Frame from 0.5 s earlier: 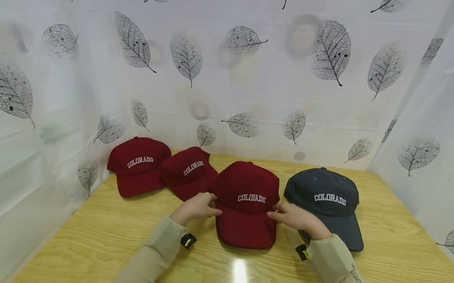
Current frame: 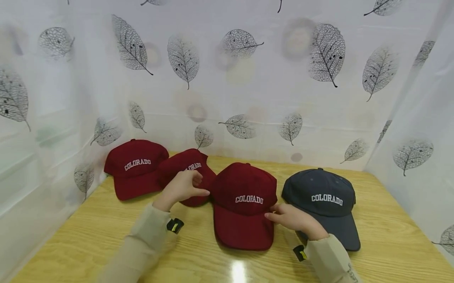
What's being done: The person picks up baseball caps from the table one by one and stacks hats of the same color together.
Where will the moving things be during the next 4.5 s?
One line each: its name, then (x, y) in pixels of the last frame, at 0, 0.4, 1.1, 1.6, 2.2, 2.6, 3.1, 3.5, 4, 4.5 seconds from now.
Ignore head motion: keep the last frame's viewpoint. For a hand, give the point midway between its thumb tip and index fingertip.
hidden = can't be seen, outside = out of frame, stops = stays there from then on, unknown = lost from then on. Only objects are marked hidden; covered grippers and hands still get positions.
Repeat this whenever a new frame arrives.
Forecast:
red Colorado baseball cap: (189, 171) (189, 171) (187, 176) (187, 176) (186, 167) (178, 160) (182, 151) (215, 170) (240, 196) (242, 202)
left hand: (205, 187) (188, 160) (174, 161) (174, 162) (174, 142) (174, 131) (170, 118) (194, 131) (227, 153) (228, 162)
right hand: (265, 216) (265, 216) (265, 215) (265, 215) (265, 216) (264, 216) (263, 214) (264, 214) (273, 209) (278, 193)

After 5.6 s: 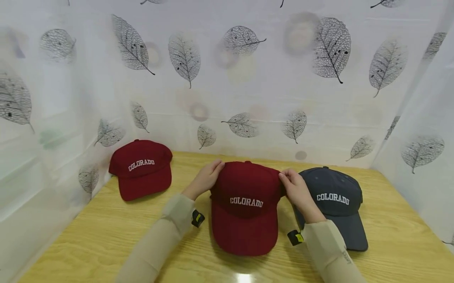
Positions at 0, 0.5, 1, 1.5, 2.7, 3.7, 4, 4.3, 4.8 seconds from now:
left hand: (222, 168) (224, 171) (216, 183) (217, 192) (241, 185) (217, 206) stops
right hand: (280, 176) (277, 180) (272, 191) (267, 199) (252, 187) (269, 207) stops

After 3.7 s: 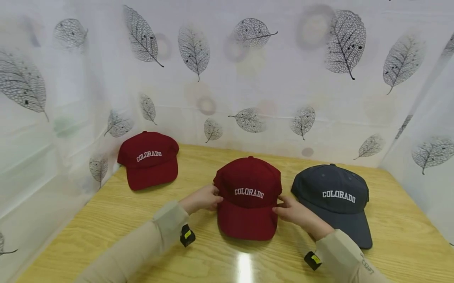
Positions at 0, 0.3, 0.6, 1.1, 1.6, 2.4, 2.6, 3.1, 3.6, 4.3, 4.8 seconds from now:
left hand: (223, 199) (223, 200) (222, 198) (223, 200) (226, 197) (222, 187) (223, 188) (234, 181) (243, 182) (237, 181) (221, 199)
right hand: (275, 203) (272, 203) (272, 203) (272, 202) (269, 200) (266, 196) (265, 197) (265, 185) (255, 183) (262, 185) (264, 201)

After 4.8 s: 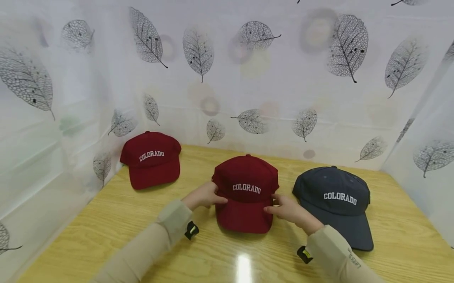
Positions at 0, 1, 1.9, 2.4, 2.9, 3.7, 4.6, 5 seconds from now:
red Colorado baseball cap: (245, 193) (235, 182) (235, 182) (235, 184) stops
red Colorado baseball cap: (151, 159) (151, 159) (151, 159) (151, 159) (151, 159) (152, 157) (155, 157) (165, 156)
left hand: (224, 200) (218, 192) (216, 192) (213, 185) (191, 176) (167, 176) (175, 168) (178, 161)
right hand: (267, 202) (260, 193) stops

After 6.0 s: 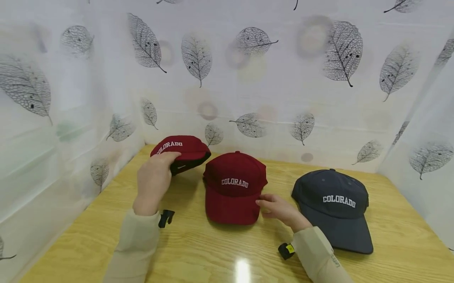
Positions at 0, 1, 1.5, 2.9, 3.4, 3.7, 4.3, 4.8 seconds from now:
red Colorado baseball cap: (180, 153) (232, 158) (233, 158) (240, 177) (239, 177) (238, 177) (241, 180) (239, 183)
left hand: (173, 157) (217, 167) (237, 170) (224, 191) (211, 184) (212, 185) (211, 188) (216, 187)

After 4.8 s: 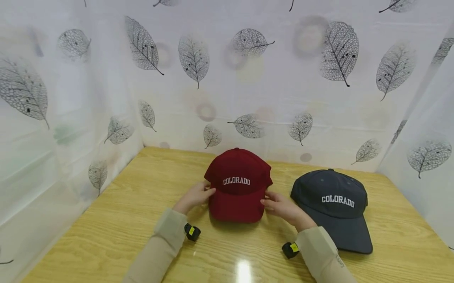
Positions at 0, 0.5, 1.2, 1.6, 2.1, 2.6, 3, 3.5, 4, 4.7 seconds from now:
red Colorado baseball cap: (238, 184) (240, 202) (240, 207) (241, 204) (241, 203) (241, 205) (241, 205) (241, 204) stops
left hand: (214, 188) (216, 204) (236, 195) (237, 192) (238, 192) (237, 194) (224, 192) (214, 212) (215, 217) (218, 208)
right hand: (263, 196) (268, 211) (253, 198) (249, 193) (247, 193) (250, 194) (267, 186) (280, 207) (262, 217) (262, 217)

